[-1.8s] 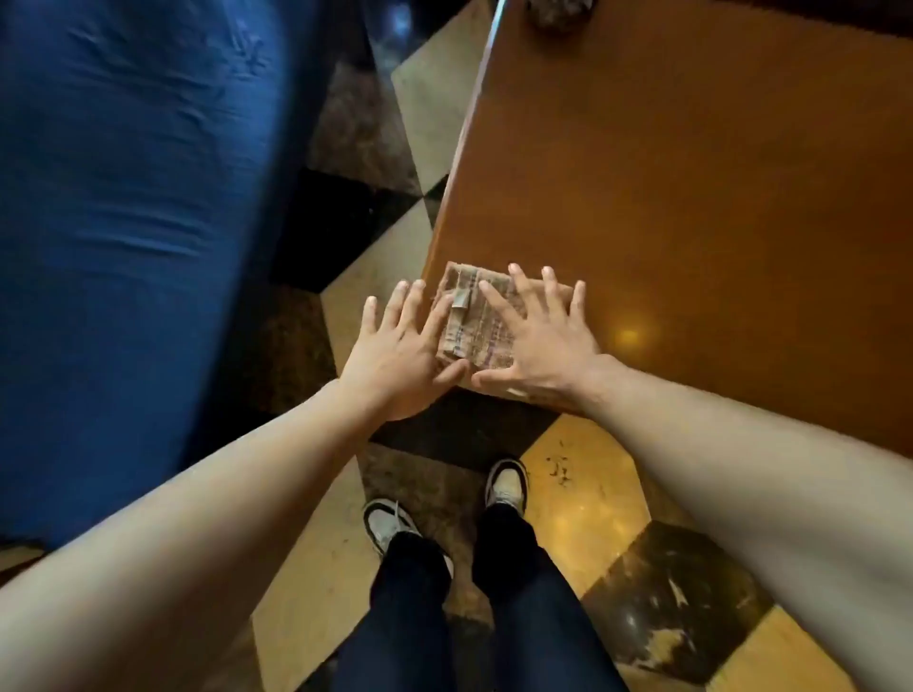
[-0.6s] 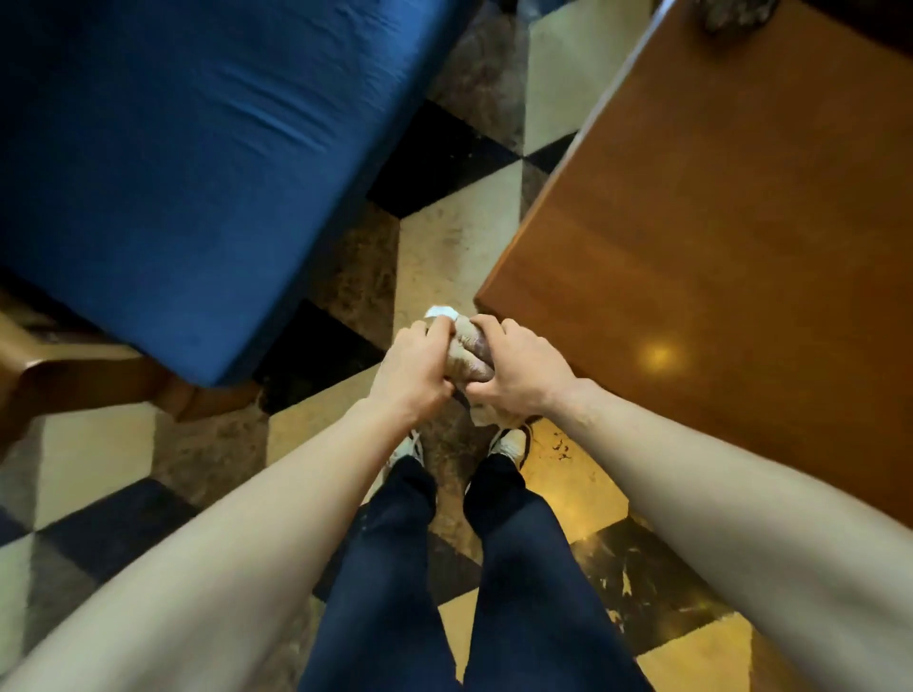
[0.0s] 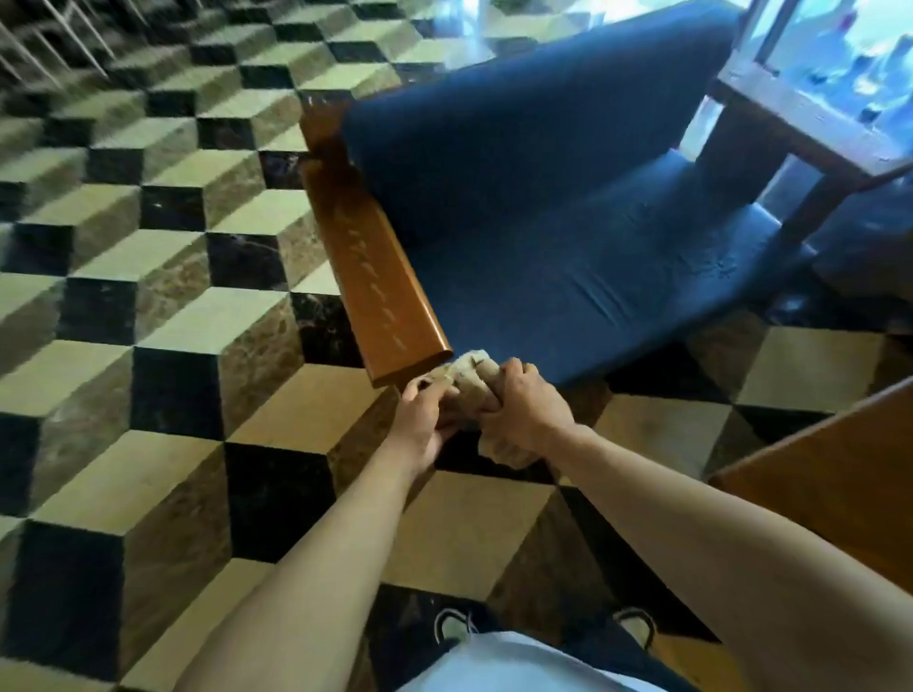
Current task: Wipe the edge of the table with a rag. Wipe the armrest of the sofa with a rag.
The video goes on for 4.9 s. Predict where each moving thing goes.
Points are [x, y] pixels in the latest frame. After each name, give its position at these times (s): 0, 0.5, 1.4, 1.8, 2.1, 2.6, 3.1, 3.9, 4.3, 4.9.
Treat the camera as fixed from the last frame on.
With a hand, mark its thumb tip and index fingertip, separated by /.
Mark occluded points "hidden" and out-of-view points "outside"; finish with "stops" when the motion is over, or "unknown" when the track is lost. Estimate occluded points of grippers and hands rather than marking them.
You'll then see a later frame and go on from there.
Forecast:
tan folded rag with white tag: [475, 399] [336, 374] [375, 287] [422, 334] [427, 342] [431, 341] [421, 328] [401, 311] [399, 279] [364, 299]
left hand: [459, 397]/[461, 381] [319, 334]/[322, 339] [374, 279]/[382, 268] [417, 318]/[423, 314] [419, 319]/[442, 322] [428, 300]/[430, 308] [427, 281]/[422, 293] [437, 278]/[415, 291] [430, 245]/[420, 267] [425, 251]/[408, 269]
right hand: [473, 414]/[501, 384] [329, 344]/[347, 356] [399, 283]/[415, 274] [426, 349]/[447, 351] [427, 329]/[450, 340] [446, 337]/[463, 351] [432, 306]/[450, 331] [400, 288]/[426, 306] [394, 261]/[409, 273] [360, 283]/[362, 303]

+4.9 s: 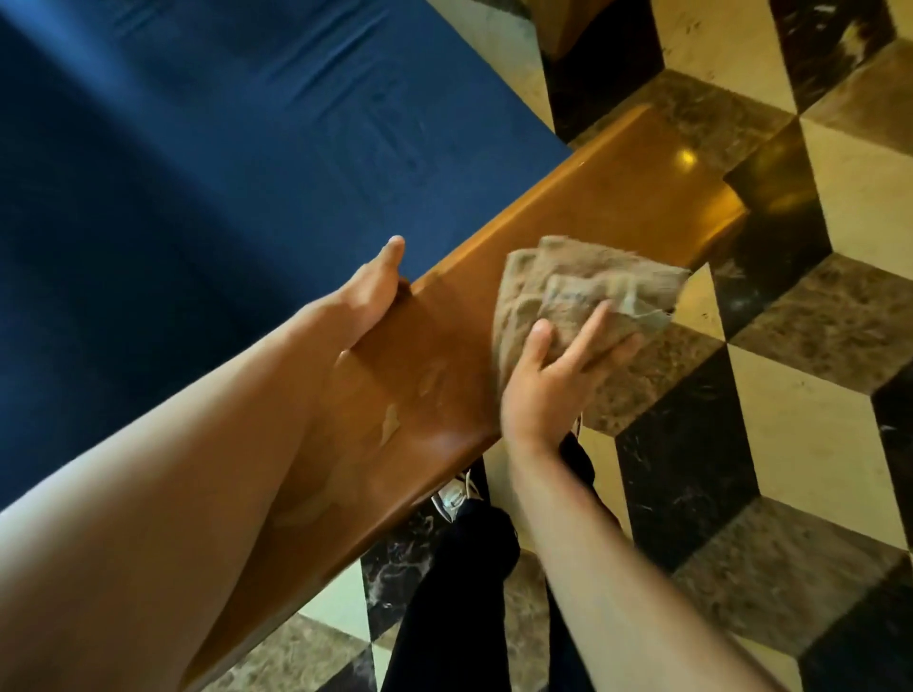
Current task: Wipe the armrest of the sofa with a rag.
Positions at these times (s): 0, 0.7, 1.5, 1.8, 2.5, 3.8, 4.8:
tan folded rag with white tag: [578, 307] [404, 321] [327, 377] [367, 455] [286, 484] [363, 489] [680, 228]
left hand: [395, 239]/[414, 299] [286, 347]/[295, 375] [201, 514]/[205, 491] [251, 588]/[232, 545] [92, 652]/[146, 628] outside/[184, 657] [616, 315]/[647, 318]
right hand: [530, 340]/[581, 314] [399, 375]/[375, 335] [242, 428]/[271, 372] [377, 516]/[336, 466] [254, 538]/[241, 468] [401, 505]/[339, 483] [758, 226]/[699, 203]

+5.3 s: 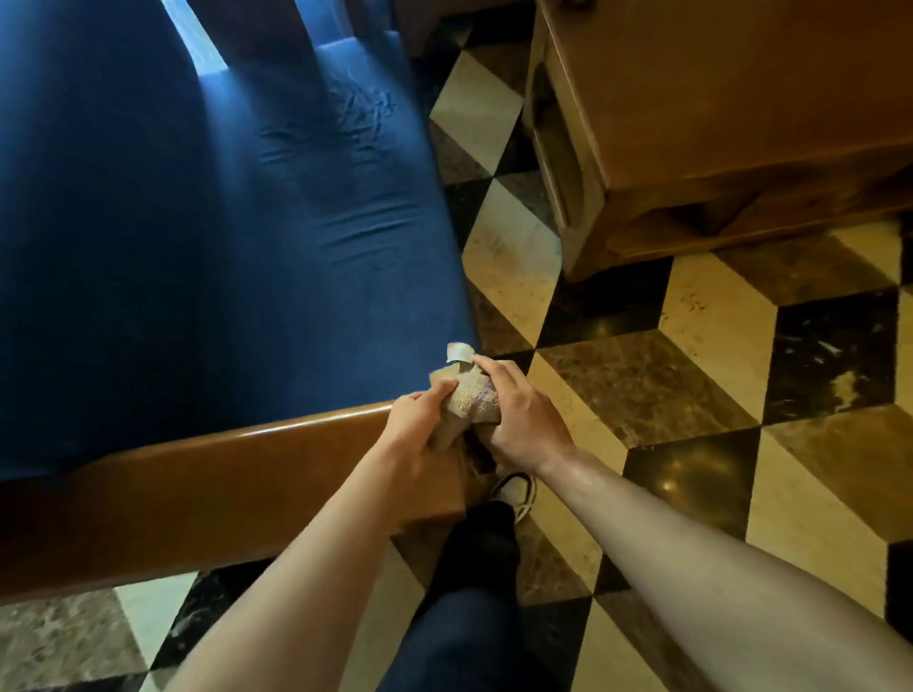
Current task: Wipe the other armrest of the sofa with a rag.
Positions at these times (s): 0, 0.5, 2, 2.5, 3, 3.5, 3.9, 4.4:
tan folded rag with white tag: [466, 399] [496, 235] outside outside outside outside outside outside
left hand: [453, 382]/[454, 399] [467, 191]/[471, 199] outside outside outside outside outside outside
right hand: [484, 424]/[472, 357] [501, 209]/[502, 218] outside outside outside outside outside outside

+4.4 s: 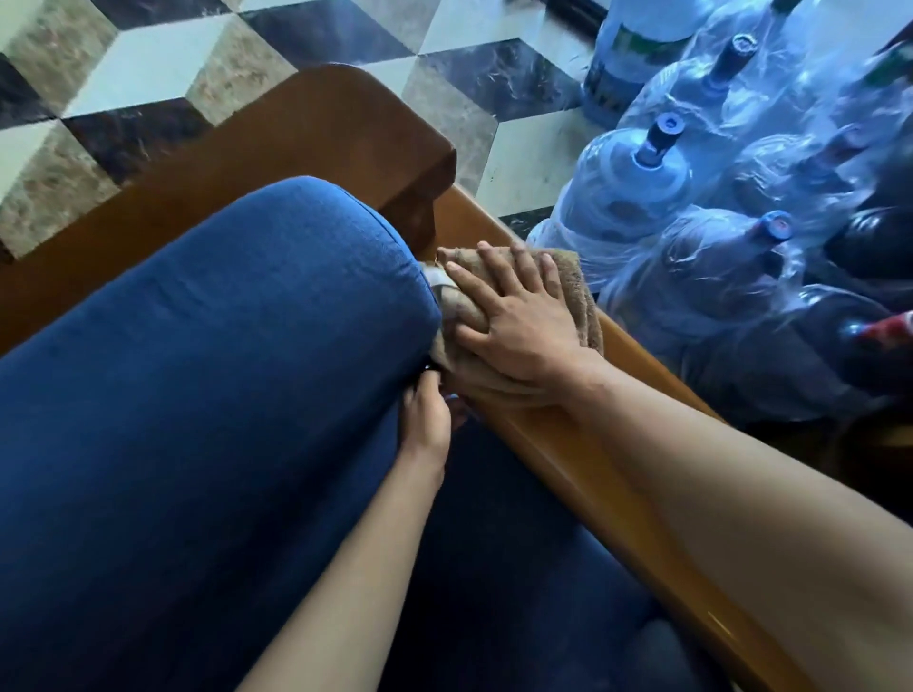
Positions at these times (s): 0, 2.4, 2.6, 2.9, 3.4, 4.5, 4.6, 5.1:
tan folded rag with white tag: [514, 324] hidden [732, 627] [561, 420] [644, 419] outside outside outside

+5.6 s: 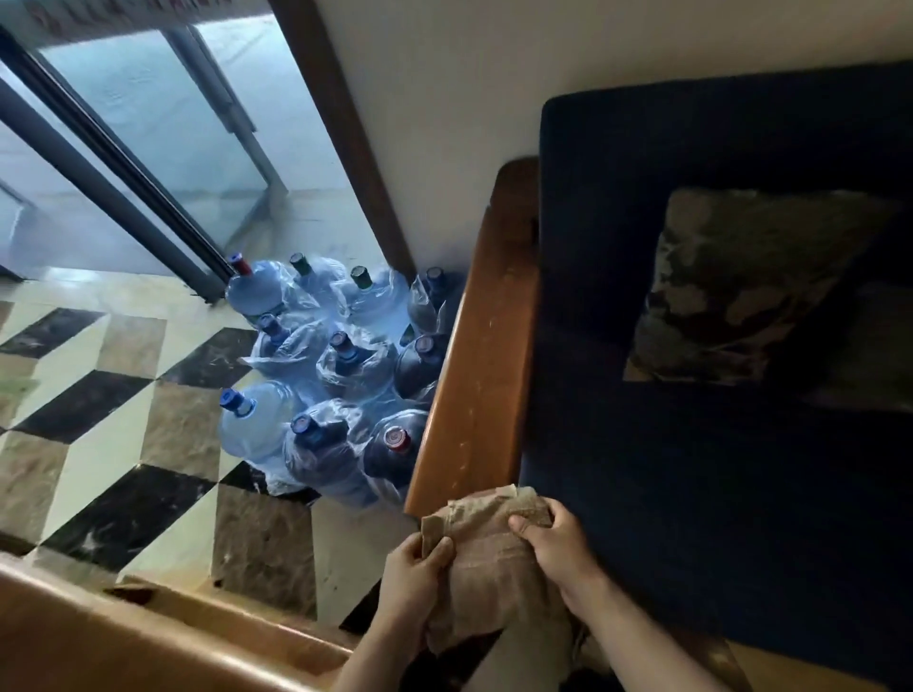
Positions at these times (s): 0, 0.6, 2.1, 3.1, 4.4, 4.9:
tan folded rag with white tag: [488, 561] [462, 350] [506, 294] [475, 340] [530, 384] [450, 396]
left hand: [450, 548]/[455, 545] [438, 321]/[440, 330] [445, 286]/[464, 305] [448, 298]/[454, 314] [459, 328]/[459, 338] [456, 336]/[457, 348]
right hand: [510, 522]/[520, 505] [490, 329]/[498, 314] [471, 291]/[503, 269] [451, 360]/[472, 326] [516, 372]/[532, 374] [419, 425]/[431, 385]

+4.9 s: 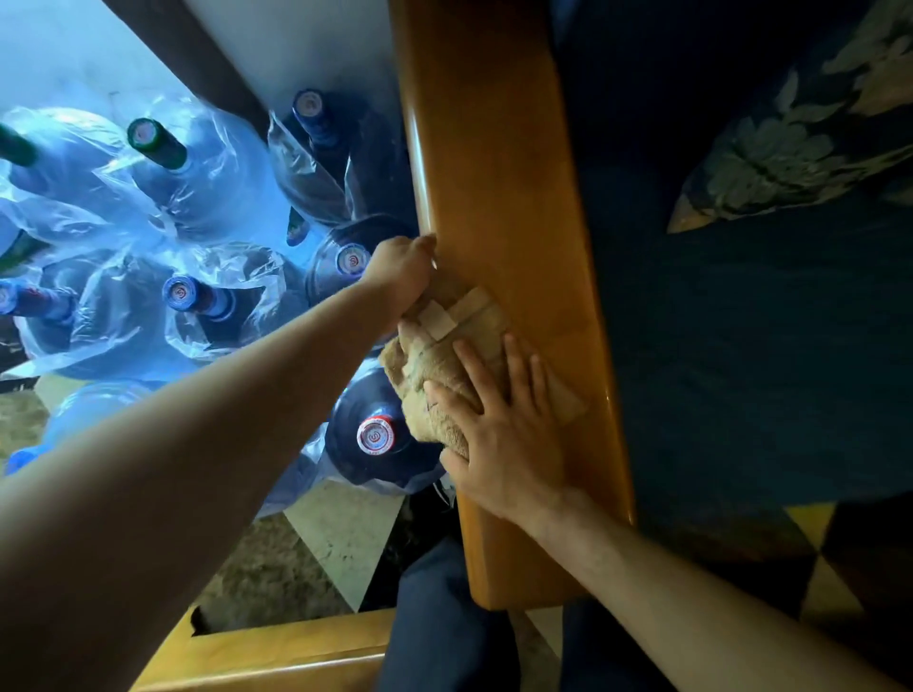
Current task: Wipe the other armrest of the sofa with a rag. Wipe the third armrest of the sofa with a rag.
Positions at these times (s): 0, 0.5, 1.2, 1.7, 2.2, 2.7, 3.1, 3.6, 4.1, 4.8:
tan folded rag with white tag: [471, 371] [495, 408] [566, 400] [530, 457] [580, 407] [501, 548] [630, 529] [765, 635] outside outside
left hand: [431, 244]/[440, 267] [439, 256]/[445, 269] [437, 303]/[435, 280] [446, 339]/[451, 308] [455, 436]/[466, 422] [458, 437]/[466, 452] [487, 477]/[463, 464] [789, 639]/[752, 618] outside outside
right hand: [438, 443]/[428, 362] [469, 438]/[476, 351] [492, 428]/[552, 365] [509, 506]/[546, 427] [547, 443]/[614, 381] [489, 623]/[461, 557] [673, 572]/[664, 516] outside/[800, 592] outside outside

